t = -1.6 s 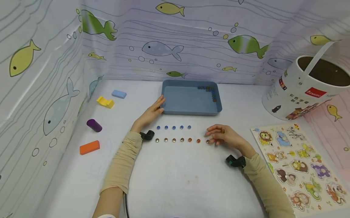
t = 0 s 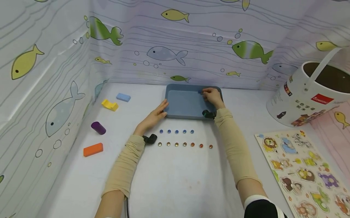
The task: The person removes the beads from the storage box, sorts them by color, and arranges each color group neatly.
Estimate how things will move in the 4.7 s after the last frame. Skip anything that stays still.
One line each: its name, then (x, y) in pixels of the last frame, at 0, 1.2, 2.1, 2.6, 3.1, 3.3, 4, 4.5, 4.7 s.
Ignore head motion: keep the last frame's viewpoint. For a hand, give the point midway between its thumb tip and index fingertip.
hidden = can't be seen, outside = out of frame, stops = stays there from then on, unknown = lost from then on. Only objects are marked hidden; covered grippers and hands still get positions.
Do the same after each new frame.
orange glass bead: hidden hidden (213, 95) (222, 110) (219, 140) (217, 145) stops
right hand: (201, 91) (197, 96) (210, 95) (219, 111) (217, 140) (216, 145) stops

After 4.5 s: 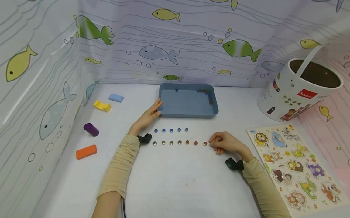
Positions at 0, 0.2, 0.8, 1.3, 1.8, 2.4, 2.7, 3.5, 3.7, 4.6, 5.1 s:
blue glass bead: (177, 90) (177, 90) (177, 90) (177, 90) (177, 90) hidden hidden (180, 99) (179, 99) (189, 101) (195, 120)
right hand: (207, 145) (208, 145) (213, 127) (198, 96) (176, 84) (173, 88) (172, 88) (176, 98) (176, 98) (187, 103) (192, 124)

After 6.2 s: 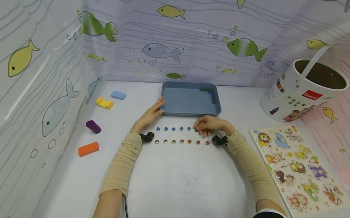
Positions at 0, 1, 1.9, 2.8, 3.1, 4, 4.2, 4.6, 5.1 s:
blue glass bead: hidden hidden hidden hidden (203, 90) (205, 117) (204, 119) (203, 127) (202, 128)
right hand: (193, 129) (197, 92) (198, 87) (198, 92) (199, 91) (204, 117) (202, 122) (200, 128) (199, 128)

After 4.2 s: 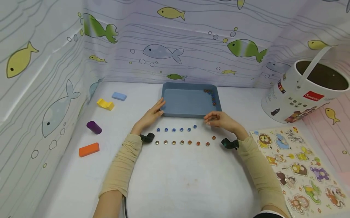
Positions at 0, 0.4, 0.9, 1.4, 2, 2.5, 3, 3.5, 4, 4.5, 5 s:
blue glass bead: (205, 120) (203, 128) stops
right hand: (203, 123) (200, 129) (199, 129) (200, 128) (209, 115) (207, 86) (205, 85) (201, 88) (191, 86) (179, 87) (165, 89)

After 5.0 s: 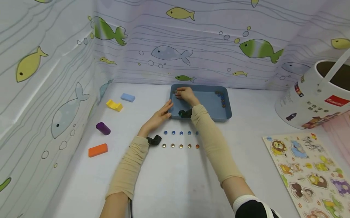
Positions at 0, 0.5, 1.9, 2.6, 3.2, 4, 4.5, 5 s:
amber glass bead: hidden (172, 97) (222, 117) (234, 148) stops
right hand: (174, 91) (168, 94) (220, 118) (230, 149) (230, 149) (229, 144) (224, 138) (220, 141)

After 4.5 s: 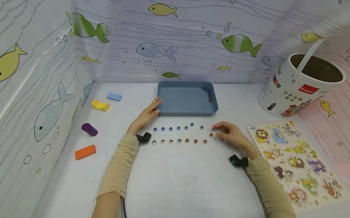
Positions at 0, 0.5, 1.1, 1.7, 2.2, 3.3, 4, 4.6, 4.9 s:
right hand: (212, 132) (207, 135) (211, 140) (213, 135) (208, 94) (202, 81) (194, 89) (195, 88) (202, 88)

